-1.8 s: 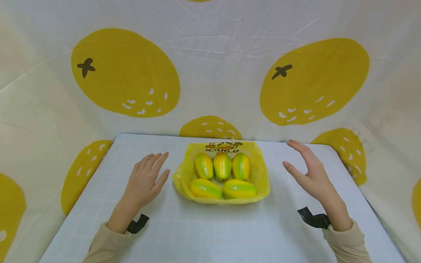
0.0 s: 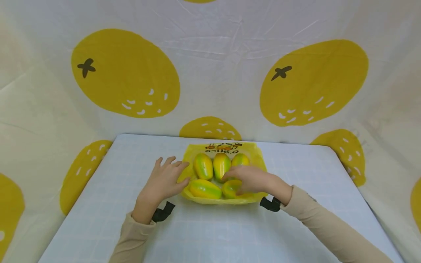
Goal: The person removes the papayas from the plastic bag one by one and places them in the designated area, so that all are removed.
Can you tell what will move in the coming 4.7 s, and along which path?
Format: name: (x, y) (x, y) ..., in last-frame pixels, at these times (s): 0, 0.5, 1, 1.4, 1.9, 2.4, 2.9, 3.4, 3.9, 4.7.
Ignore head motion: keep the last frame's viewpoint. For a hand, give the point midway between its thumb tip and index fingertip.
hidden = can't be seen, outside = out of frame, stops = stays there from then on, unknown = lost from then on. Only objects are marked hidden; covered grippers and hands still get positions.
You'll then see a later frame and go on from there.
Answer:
yellow-green papaya: (237, 189) (236, 191) (235, 191) (235, 190) (235, 187) (236, 183) (240, 179) (244, 174) (254, 168) (278, 154)
right hand: (229, 190) (231, 192) (232, 191) (234, 190) (234, 188) (236, 182) (240, 179) (249, 175) (258, 169) (288, 151)

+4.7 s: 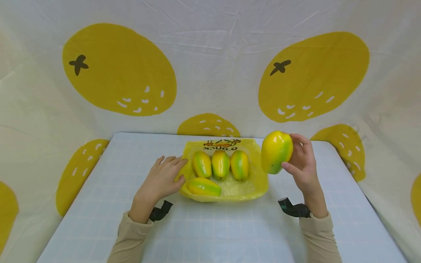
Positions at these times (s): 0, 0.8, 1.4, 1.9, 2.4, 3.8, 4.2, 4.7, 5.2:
yellow-green papaya: (277, 152) (292, 144) (281, 151) (279, 156) stops
right hand: (287, 148) (300, 139) (288, 146) (287, 150) (285, 152) (285, 155) stops

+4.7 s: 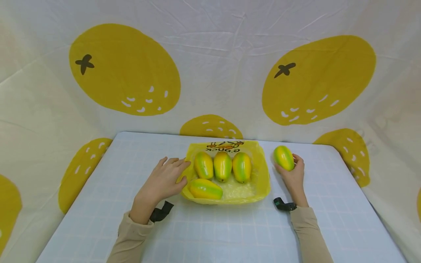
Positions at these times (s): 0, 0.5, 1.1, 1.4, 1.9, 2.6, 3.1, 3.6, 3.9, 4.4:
right hand: (288, 160) (287, 160) (289, 159) (292, 157) (298, 150) (295, 144) (290, 144) (281, 142) (265, 139) (231, 143)

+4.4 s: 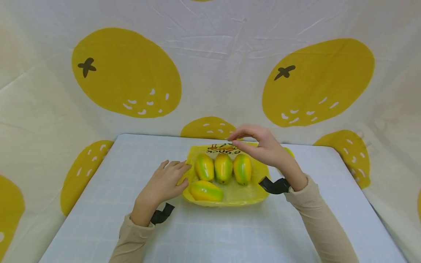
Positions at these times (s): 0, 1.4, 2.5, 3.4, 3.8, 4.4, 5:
yellow-green papaya: (207, 191) (203, 192) (209, 182) (224, 172) (247, 165) (281, 151) (307, 142)
right hand: (232, 144) (200, 196) (204, 184) (229, 176) (253, 169) (288, 154) (313, 144)

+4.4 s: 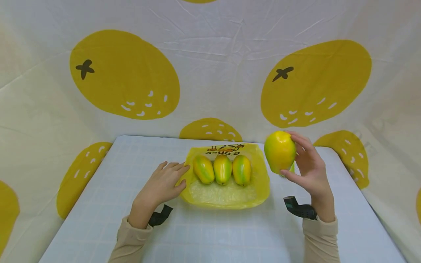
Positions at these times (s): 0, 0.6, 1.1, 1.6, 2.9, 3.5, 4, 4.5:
yellow-green papaya: (280, 152) (306, 142) (314, 147) (309, 154) (303, 161) stops
right hand: (287, 155) (312, 144) (318, 146) (313, 152) (307, 159) stops

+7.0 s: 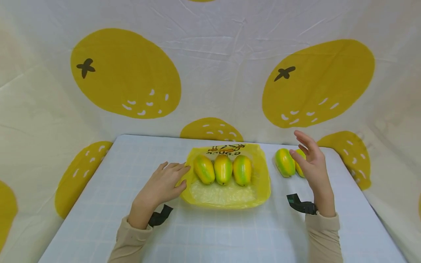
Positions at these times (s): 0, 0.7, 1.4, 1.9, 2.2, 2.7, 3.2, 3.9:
right hand: (295, 142) (254, 144) (229, 157) (235, 160) (236, 165) (237, 171) stops

